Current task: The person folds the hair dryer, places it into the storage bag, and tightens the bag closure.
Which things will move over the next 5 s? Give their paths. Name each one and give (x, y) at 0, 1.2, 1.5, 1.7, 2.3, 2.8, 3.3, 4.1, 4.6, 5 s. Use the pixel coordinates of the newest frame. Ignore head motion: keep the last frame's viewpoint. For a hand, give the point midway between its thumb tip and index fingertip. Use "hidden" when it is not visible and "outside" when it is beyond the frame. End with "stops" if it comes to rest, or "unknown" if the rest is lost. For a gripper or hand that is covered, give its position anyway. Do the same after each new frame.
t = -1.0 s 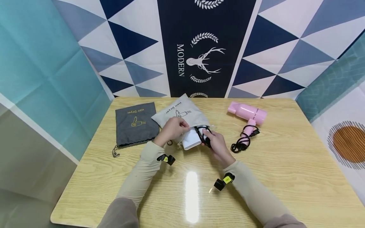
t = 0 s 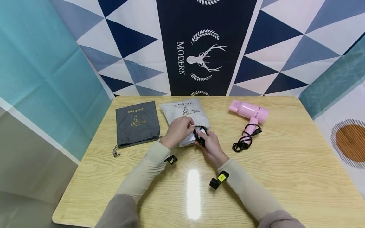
left hand: (200, 127) (199, 132) (199, 132) (199, 134) (199, 134) (200, 136) (200, 135) (191, 136) (186, 136) (179, 138)
right hand: (203, 130) (205, 134) (211, 133) (212, 133) (212, 131) (207, 131) (206, 130) (211, 124) (217, 120) (217, 122)

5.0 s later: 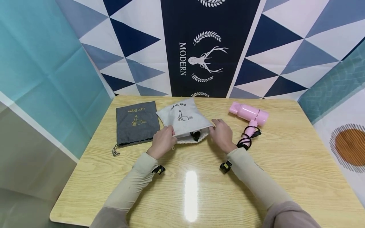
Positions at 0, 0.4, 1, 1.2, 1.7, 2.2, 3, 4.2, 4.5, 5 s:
white hair dryer with black cord: (194, 136) (194, 136) (194, 136) (195, 136) (194, 127) (194, 132) hidden hidden hidden hidden
left hand: (179, 137) (177, 140) (180, 139) (180, 136) (176, 124) (175, 131) (168, 141) (156, 130) (156, 129) (161, 120)
right hand: (218, 123) (217, 124) (216, 127) (216, 131) (217, 123) (219, 131) (224, 140) (244, 130) (243, 129) (240, 124)

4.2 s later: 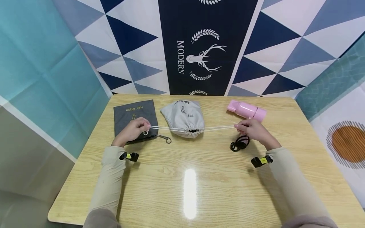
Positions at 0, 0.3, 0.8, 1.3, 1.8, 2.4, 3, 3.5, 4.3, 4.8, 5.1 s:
light gray drawstring bag: (185, 118) (185, 118) (185, 119) (185, 119) (185, 118) (185, 119) (185, 118) (192, 123) (201, 141) (205, 121) (205, 118)
left hand: (155, 129) (154, 128) (159, 119) (158, 116) (154, 114) (151, 115) (150, 115) (163, 114) (165, 115) (163, 112) (168, 110)
right hand: (243, 128) (242, 128) (238, 123) (231, 128) (231, 128) (232, 129) (239, 127) (248, 135) (233, 157) (234, 137) (236, 132)

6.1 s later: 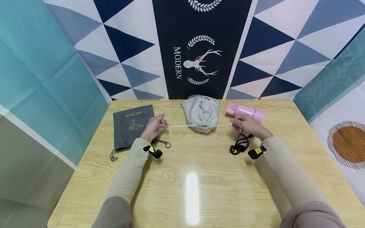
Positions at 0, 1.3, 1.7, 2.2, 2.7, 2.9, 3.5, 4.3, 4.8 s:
left hand: (171, 117) (183, 125) (187, 128) (190, 130) (194, 133) (195, 133) (195, 125) (220, 123) (231, 125)
right hand: (239, 123) (233, 126) (231, 128) (228, 132) (227, 136) (227, 137) (226, 137) (254, 126) (252, 132)

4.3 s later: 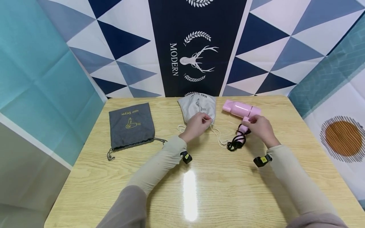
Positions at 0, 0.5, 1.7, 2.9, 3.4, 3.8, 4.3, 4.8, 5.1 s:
pink hair dryer with black cord: (244, 115) (244, 116) (236, 118) (228, 120) (228, 120) (225, 120) (221, 117) (215, 117) (209, 116)
left hand: (217, 120) (228, 122) (225, 113) (223, 116) (223, 116) (221, 116) (217, 114) (210, 115) (205, 115)
right hand: (251, 123) (248, 129) (242, 128) (240, 133) (240, 131) (239, 130) (236, 128) (232, 130) (228, 129)

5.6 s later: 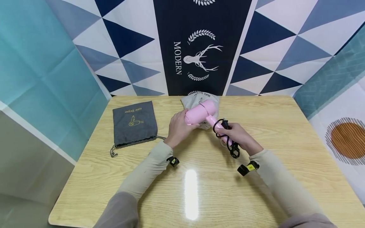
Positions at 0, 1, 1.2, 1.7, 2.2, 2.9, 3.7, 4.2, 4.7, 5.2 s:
pink hair dryer with black cord: (204, 117) (195, 121) (195, 121) (191, 126) (187, 131) (185, 135) (186, 130) (189, 128) stops
left hand: (200, 117) (191, 122) (191, 122) (191, 121) (192, 121) (192, 124) (190, 117) (190, 113) (191, 116) (192, 117)
right hand: (224, 131) (215, 134) (215, 135) (214, 138) (212, 142) (212, 144) (211, 139) (207, 134) (209, 133) (210, 134)

